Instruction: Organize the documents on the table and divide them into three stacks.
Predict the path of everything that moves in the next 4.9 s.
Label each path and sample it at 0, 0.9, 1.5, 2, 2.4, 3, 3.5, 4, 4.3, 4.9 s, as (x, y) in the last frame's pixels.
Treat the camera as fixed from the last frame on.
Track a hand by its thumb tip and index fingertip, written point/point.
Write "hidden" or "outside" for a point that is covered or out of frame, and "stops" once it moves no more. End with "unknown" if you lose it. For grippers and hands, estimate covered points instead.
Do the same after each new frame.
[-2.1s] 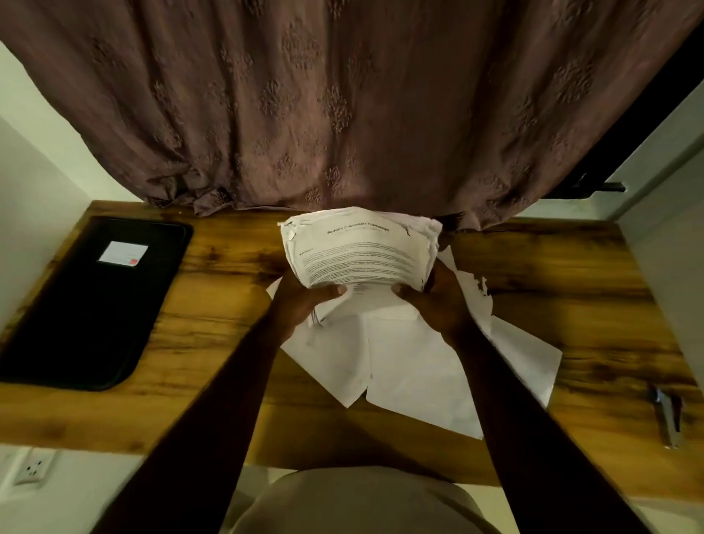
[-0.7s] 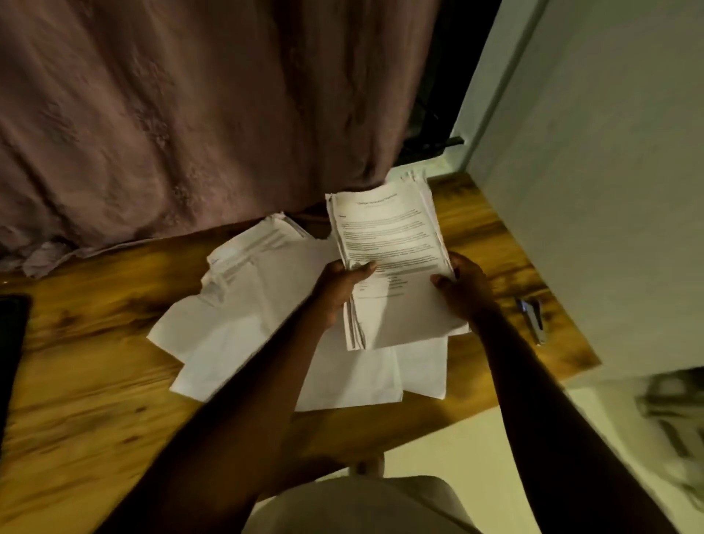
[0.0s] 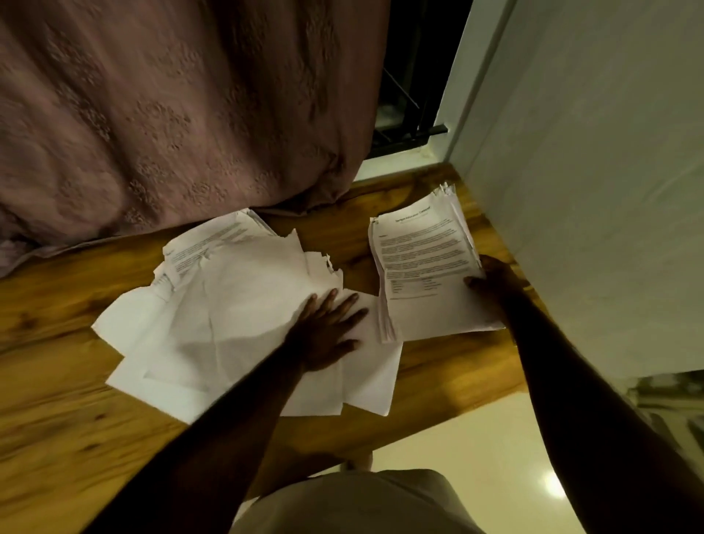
thick stack of printed documents: (432, 268) (416, 274) stops
uneven stack of printed sheets with torn tops: (264, 314) (215, 333) (221, 339) (211, 330) (142, 280) (216, 354) (222, 355) (236, 340) (252, 330) (256, 345)
printed sheet with a torn corner: (372, 363) (301, 383) (273, 435) stops
left hand: (363, 340)/(366, 304) (247, 341)/(223, 303) (197, 350)/(161, 331) (185, 332)/(173, 324) (40, 326)/(117, 302) (161, 381)/(145, 372) (152, 372)/(143, 369) (142, 354)/(131, 362) (179, 358)/(155, 362) (186, 357)/(187, 346)
right hand: (467, 278)/(463, 263) (299, 287)/(308, 275) (242, 327)/(286, 305) (221, 312)/(243, 288) (91, 333)/(85, 285) (195, 359)/(198, 320) (232, 345)/(262, 294) (277, 305)/(284, 296) (300, 282)/(311, 278) (284, 305)/(286, 296)

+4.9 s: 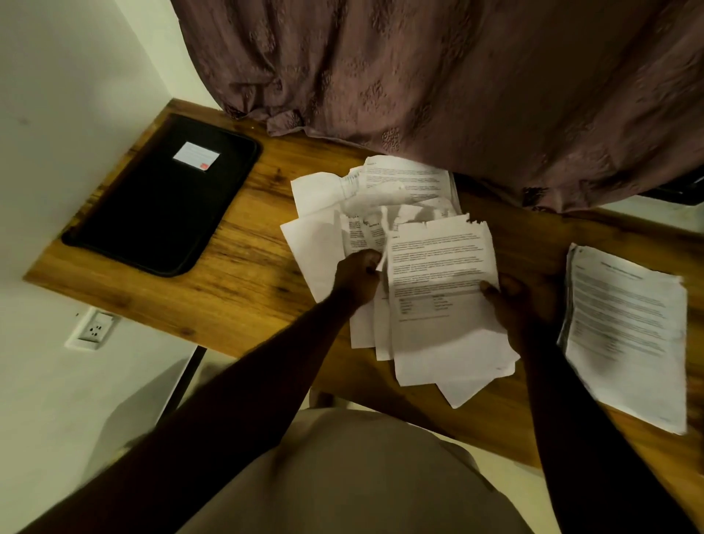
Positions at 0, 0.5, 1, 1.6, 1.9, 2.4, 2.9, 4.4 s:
uneven stack of printed sheets with torn tops: (440, 297) (451, 302) (457, 287) (457, 283) (466, 280) (466, 282) (472, 280) (459, 286)
left hand: (380, 271)/(382, 262) (383, 265)/(389, 261) (385, 253)/(375, 242) (390, 257)/(389, 243) (390, 257)/(383, 245) (404, 245)/(401, 237) (424, 243)/(431, 238) (393, 246)/(394, 245)
right hand: (483, 280)/(482, 273) (487, 278)/(503, 265) (502, 263)/(502, 262) (502, 266)/(499, 258) (526, 266)/(530, 244) (511, 262)/(508, 264) (504, 272)/(506, 254) (498, 273)/(503, 259)

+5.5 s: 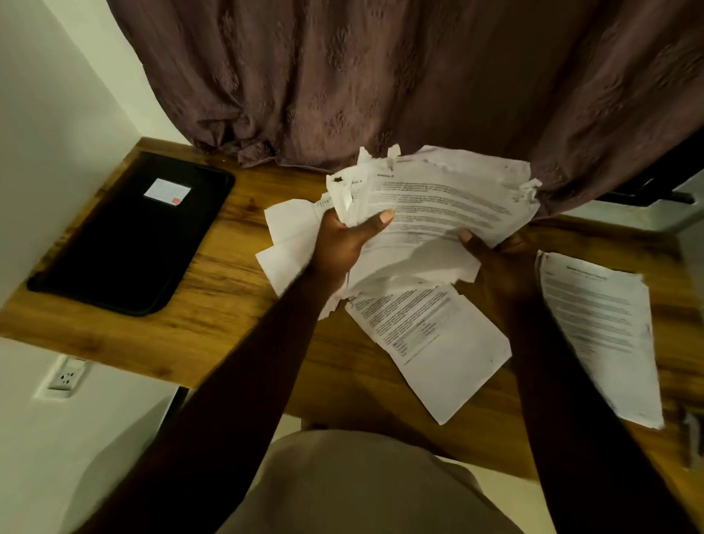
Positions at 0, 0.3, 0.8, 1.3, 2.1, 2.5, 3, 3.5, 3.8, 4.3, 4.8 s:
uneven stack of printed sheets with torn tops: (424, 226) (416, 233) (399, 224) (490, 191) (477, 300) (458, 316) (480, 306) (510, 261) (501, 259) (499, 266) (409, 291)
printed sheet with a torn corner: (435, 344) (435, 344) (435, 344) (435, 344) (414, 369) (412, 369) (421, 368) (383, 297) (350, 258) (359, 259) (328, 345)
left hand: (386, 219)/(380, 196) (385, 251)/(379, 224) (362, 238)/(358, 226) (374, 290)/(360, 271) (392, 352)/(362, 296) (393, 334)/(352, 302) (375, 317)/(363, 292) (348, 284)/(339, 236) (331, 260)/(321, 211) (339, 255)/(332, 208) (360, 258)/(362, 243)
right hand: (462, 235)/(466, 211) (430, 246)/(439, 223) (418, 248)/(424, 237) (495, 232)/(503, 212) (498, 316)/(510, 289) (486, 328)/(497, 306) (497, 324)/(513, 288) (515, 298)/(510, 274) (507, 298)/(505, 268) (504, 306)/(504, 275) (441, 306)/(432, 286)

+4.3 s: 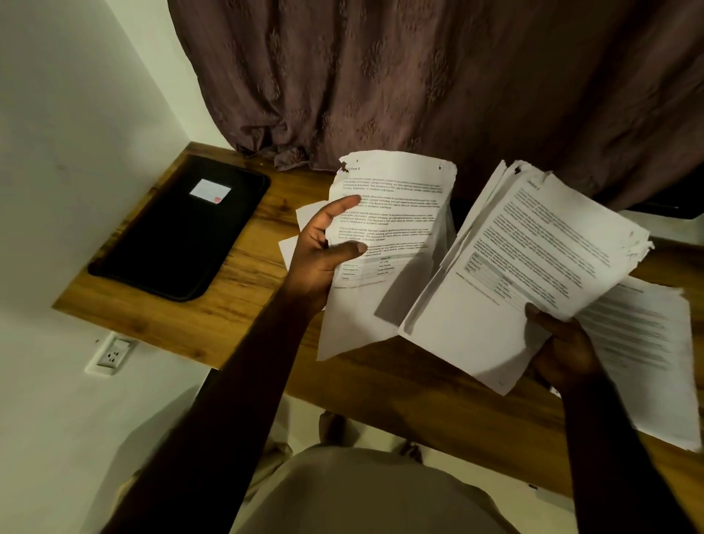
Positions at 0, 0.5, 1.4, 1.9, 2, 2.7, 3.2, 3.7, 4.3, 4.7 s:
uneven stack of printed sheets with torn tops: (523, 270) (436, 289) (441, 276) (439, 274) (438, 274) (452, 264) (433, 293) (445, 321) (485, 335) (475, 329)
printed sheet with a torn corner: (383, 248) (349, 331) hidden hidden hidden hidden hidden hidden hidden hidden
printed sheet with a title and table: (288, 250) (288, 250) (288, 250) (288, 250) (288, 250) (288, 250) (288, 250) (288, 250) (351, 250) (346, 250)
left hand: (364, 249)/(360, 205) (384, 254)/(387, 241) (366, 241)/(342, 218) (373, 235)/(373, 232) (373, 237)/(371, 235) (367, 236)/(365, 241) (379, 251)/(387, 249) (407, 281)/(399, 263) (376, 290)/(370, 263) (358, 281)/(357, 277)
right hand: (526, 310)/(528, 279) (462, 307)/(454, 287) (471, 301)/(469, 280) (472, 302)/(471, 279) (470, 302)/(467, 279) (482, 295)/(480, 267) (459, 318)/(455, 294) (469, 322)/(482, 298) (510, 337)/(563, 288) (483, 320)/(525, 287)

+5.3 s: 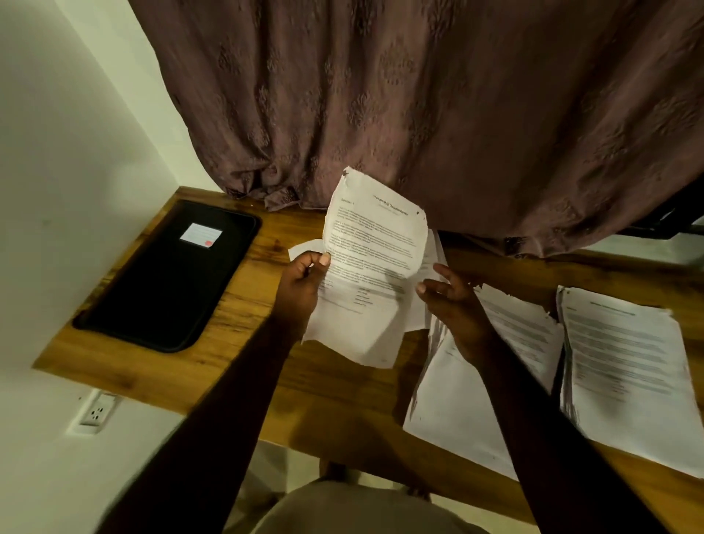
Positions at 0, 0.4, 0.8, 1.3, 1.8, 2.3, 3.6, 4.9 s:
uneven stack of printed sheets with torn tops: (484, 380) (484, 380) (484, 380) (484, 380) (491, 374) (501, 368) (510, 372) (510, 372)
printed sheet with a title and table: (366, 270) (362, 296) (400, 340) (492, 370) (493, 364) (511, 367) stops
printed sheet without a title: (411, 254) (411, 254) (411, 254) (411, 254) (411, 254) (411, 254) (307, 275) (260, 333)
thin bunch of titled report sheets: hidden hidden hidden hidden hidden hidden (384, 237) (378, 259)
left hand: (327, 257)/(336, 266) (322, 273)/(330, 278) (374, 311)/(374, 307) (440, 341)/(428, 332) (445, 356)/(436, 342) (428, 351)/(423, 336) (335, 309)/(323, 289) (252, 317)/(233, 310)
right hand: (415, 286)/(429, 265) (403, 299)/(409, 275) (431, 332)/(443, 311) (526, 355)/(547, 334) (489, 355)/(514, 330) (432, 349)/(437, 334) (396, 304)/(426, 281) (385, 280)/(393, 280)

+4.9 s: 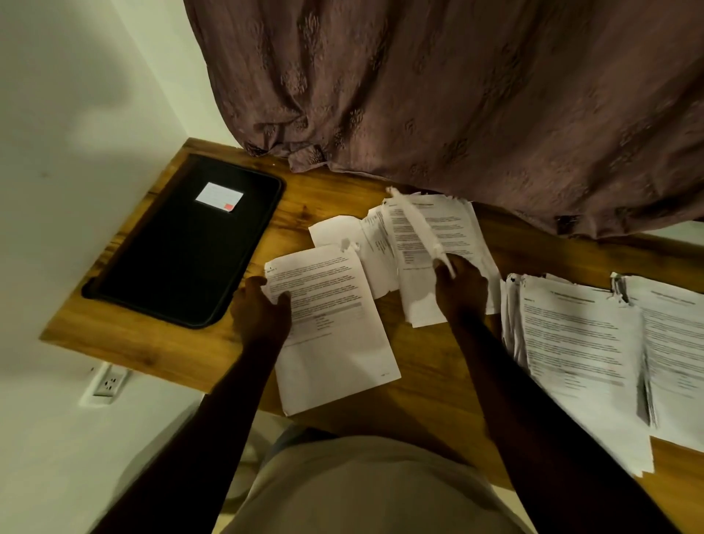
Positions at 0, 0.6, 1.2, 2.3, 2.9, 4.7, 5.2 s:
printed sheet without a title: (330, 325) (333, 384) (333, 384) (333, 384) (333, 384) (333, 384) (328, 336)
thin bunch of titled report sheets: (424, 233) (334, 287) (330, 315) (350, 264) (321, 335) (338, 307) (158, 260)
left hand: (287, 293)/(264, 285) (324, 270)/(315, 266) (288, 300)/(259, 278) (296, 239)/(299, 225) (292, 298)/(290, 292) (319, 271)/(297, 262) (126, 271)/(119, 245)
right hand: (438, 259)/(442, 258) (320, 334)/(323, 317) (396, 286)/(403, 273) (432, 270)/(425, 279) (432, 250)/(437, 240) (397, 278)/(379, 292) (362, 309)/(376, 292)

